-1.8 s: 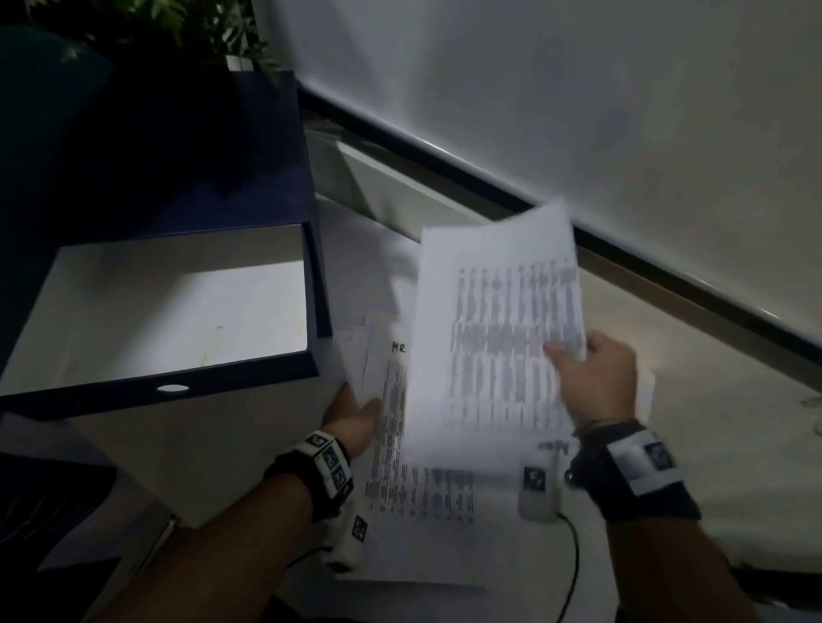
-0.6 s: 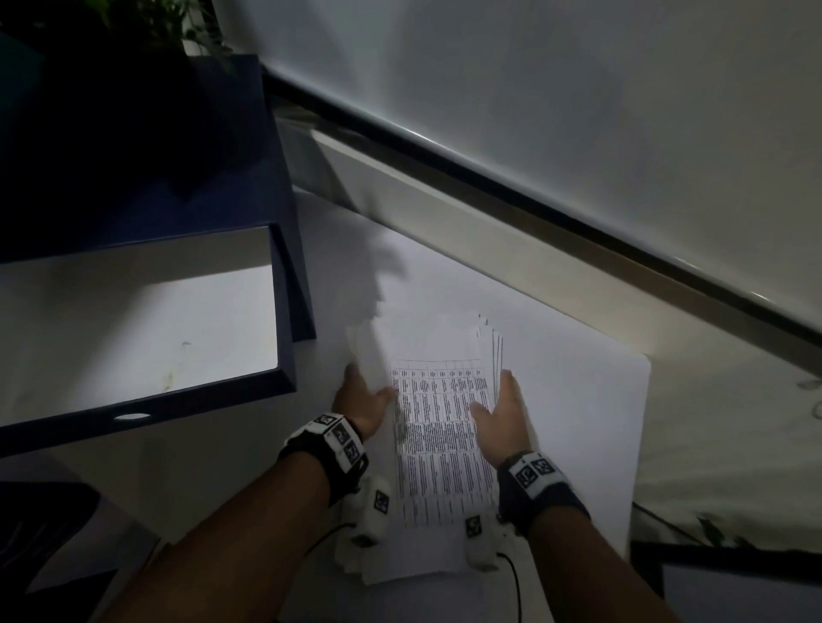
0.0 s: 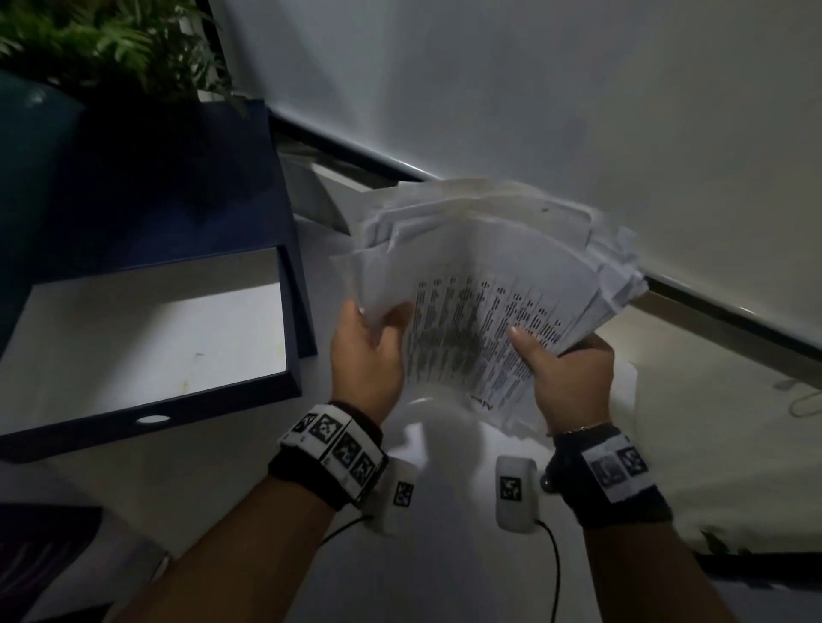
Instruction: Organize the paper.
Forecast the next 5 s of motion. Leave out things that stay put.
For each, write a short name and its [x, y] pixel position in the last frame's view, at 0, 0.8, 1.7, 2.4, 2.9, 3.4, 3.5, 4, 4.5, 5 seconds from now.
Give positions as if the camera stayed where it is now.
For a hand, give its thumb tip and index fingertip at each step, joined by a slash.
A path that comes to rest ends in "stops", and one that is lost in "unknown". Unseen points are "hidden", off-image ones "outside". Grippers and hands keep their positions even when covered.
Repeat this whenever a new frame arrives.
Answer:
stack of printed papers: [478, 308] [469, 327] [430, 394] [414, 435] [417, 437] [481, 353] [484, 316] [464, 342] stops
left hand: [408, 309]/[387, 288] [412, 315]/[388, 282] [390, 312]/[372, 318] [363, 380]/[331, 387] [371, 387]/[334, 386] [412, 353]/[408, 331] [405, 324]/[397, 304] [416, 329]/[374, 287] [425, 328]/[406, 295] [431, 331]/[421, 299]
right hand: [511, 337]/[527, 316] [488, 365]/[502, 344] [509, 413]/[504, 426] [495, 459]/[492, 443] [484, 448]/[483, 449] [504, 355]/[514, 339] [514, 328]/[522, 318] [548, 287]/[556, 271] [582, 286]/[574, 272] [598, 291]/[598, 275]

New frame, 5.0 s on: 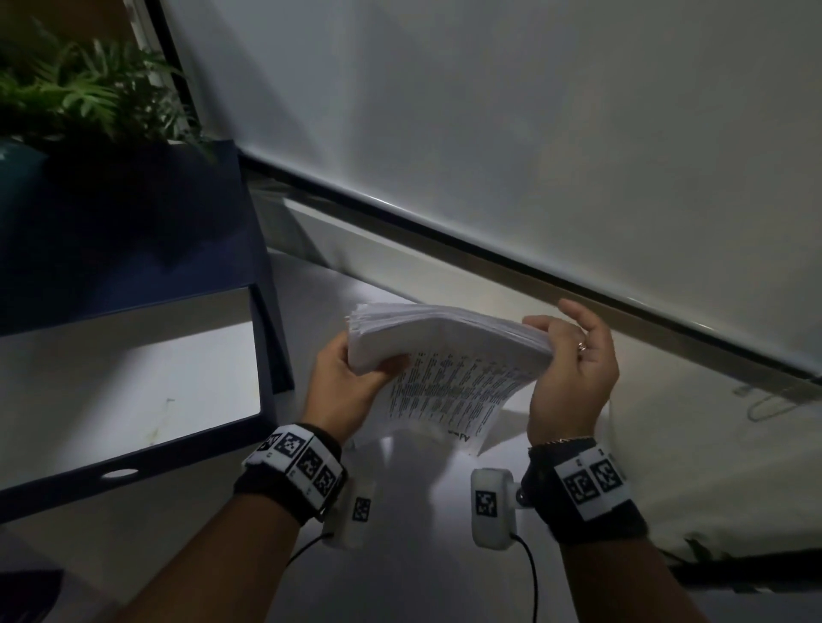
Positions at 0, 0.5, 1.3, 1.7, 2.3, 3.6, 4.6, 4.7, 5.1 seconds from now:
left hand: [405, 362]/[394, 331] [397, 345]/[362, 302] [402, 321]/[387, 313] [370, 288]/[372, 293] [410, 328]/[385, 298] [385, 305]/[372, 305] [402, 334]/[382, 307] [412, 358]/[374, 315] [402, 365]/[397, 357]
right hand: [559, 317]/[558, 302] [484, 354]/[506, 330] [492, 332]/[506, 324] [526, 308]/[526, 306] [497, 341]/[510, 338] [491, 354]/[503, 344] [497, 341]/[511, 333] [481, 364]/[500, 345] [468, 394]/[481, 379]

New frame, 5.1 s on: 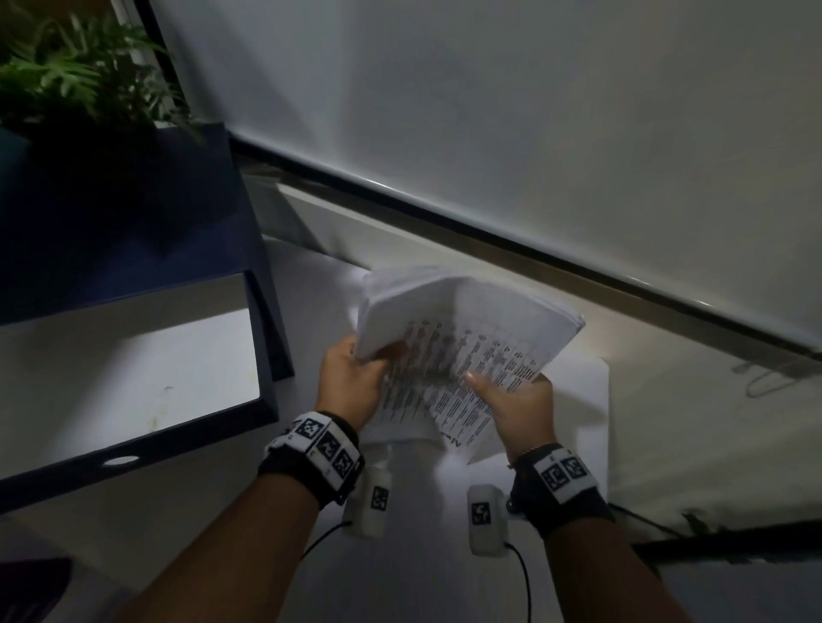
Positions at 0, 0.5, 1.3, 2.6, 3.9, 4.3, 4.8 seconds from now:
stack of printed papers: [452, 360] [452, 380] [427, 389] [472, 347] [458, 362] [457, 364] [446, 365]
left hand: [401, 348]/[395, 341] [375, 331]/[302, 279] [377, 377]/[365, 371] [405, 349]/[335, 316] [419, 326]/[391, 288] [414, 317]/[404, 296] [384, 268]/[376, 279]
right hand: [468, 377]/[481, 361] [501, 381]/[514, 384] [474, 379]/[470, 362] [503, 353]/[511, 329] [507, 324]/[529, 303] [503, 338]/[518, 323] [493, 350]/[507, 332]

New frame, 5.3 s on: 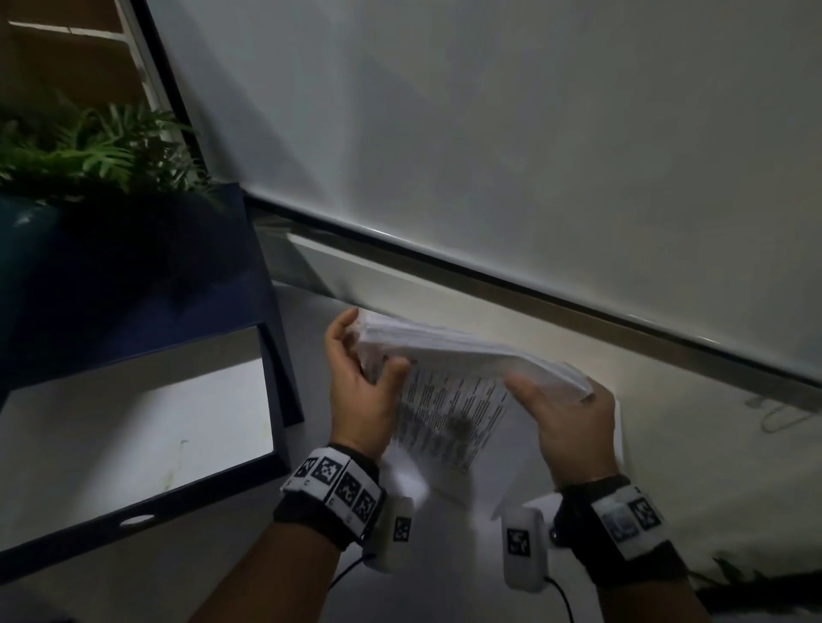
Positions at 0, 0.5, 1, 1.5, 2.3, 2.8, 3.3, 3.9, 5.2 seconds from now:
stack of printed papers: [462, 409] [462, 412] [460, 408] [478, 407] [437, 436] [435, 432] [451, 394] [462, 421] [474, 414]
left hand: [406, 353]/[368, 316] [426, 382]/[388, 349] [412, 360]/[406, 353] [431, 373]/[417, 370] [375, 435]/[357, 414] [376, 417]/[358, 398] [395, 393]/[390, 381] [413, 391]/[393, 359] [417, 377]/[373, 332]
right hand: [510, 379]/[519, 368] [508, 386]/[529, 361] [492, 428]/[502, 419] [528, 407]/[535, 401] [505, 424]/[503, 410] [447, 413]/[447, 410] [496, 409]/[498, 392] [500, 412]/[517, 391] [527, 378]/[534, 373]

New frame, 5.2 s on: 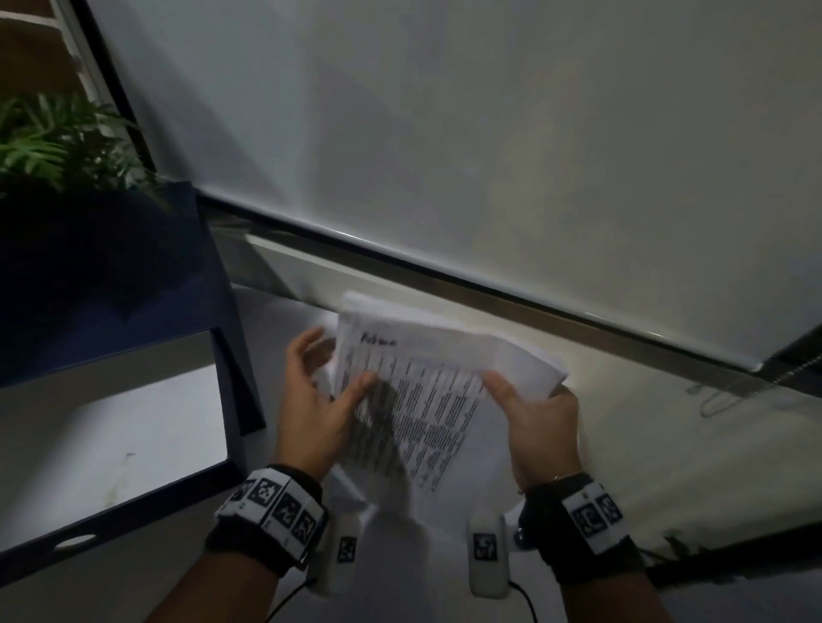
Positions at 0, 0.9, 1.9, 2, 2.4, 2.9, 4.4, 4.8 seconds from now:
stack of printed papers: [434, 411] [394, 467] [409, 419] [409, 417] [402, 422] [397, 420] [456, 395] [434, 390]
left hand: [377, 377]/[332, 333] [317, 486]/[305, 471] [331, 438]/[318, 413] [331, 429]/[312, 402] [328, 429]/[316, 410] [330, 425]/[304, 405] [413, 363]/[411, 361] [376, 382]/[374, 363]
right hand: [485, 374]/[491, 369] [474, 490]/[484, 475] [477, 430]/[493, 402] [480, 419]/[497, 388] [498, 403]/[512, 382] [470, 429]/[491, 393] [495, 336]/[532, 275] [473, 380]/[480, 377]

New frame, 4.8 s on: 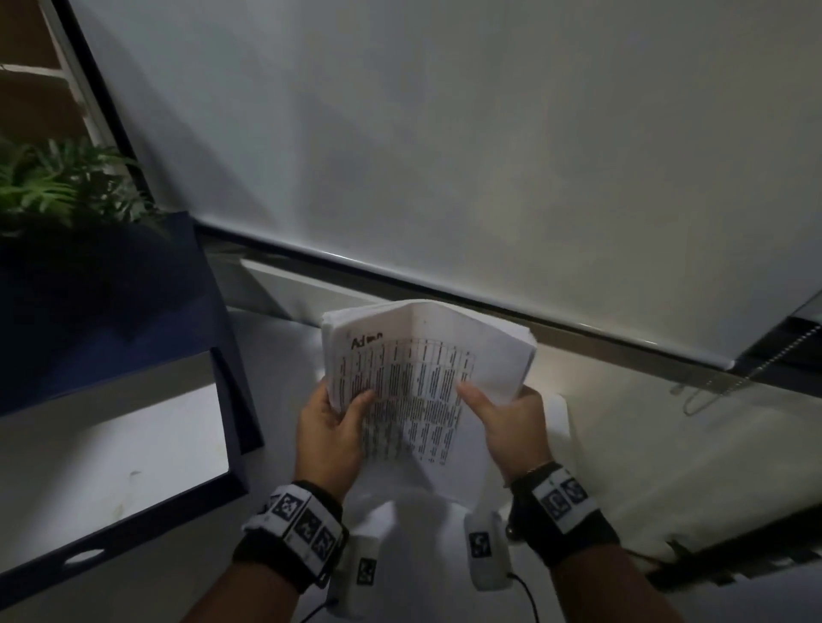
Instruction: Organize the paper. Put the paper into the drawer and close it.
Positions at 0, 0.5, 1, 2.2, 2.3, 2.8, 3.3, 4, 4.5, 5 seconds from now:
stack of printed papers: [424, 398] [417, 423] [413, 421] [416, 421] [418, 421] [411, 429] [313, 514] [116, 585] [67, 458] [92, 450]
left hand: [369, 393]/[366, 375] [375, 407]/[358, 378] [378, 386]/[351, 367] [354, 398]/[359, 386] [355, 407]/[361, 395] [349, 390]/[353, 392] [178, 488]/[210, 509] outside outside outside
right hand: [460, 386]/[466, 383] [460, 391]/[472, 373] [460, 379]/[476, 363] [438, 430]/[453, 414] [432, 436]/[447, 424] [469, 414]/[464, 399] [387, 431]/[376, 427] [238, 516]/[220, 547] [166, 422]/[187, 432] [187, 445]/[192, 435]

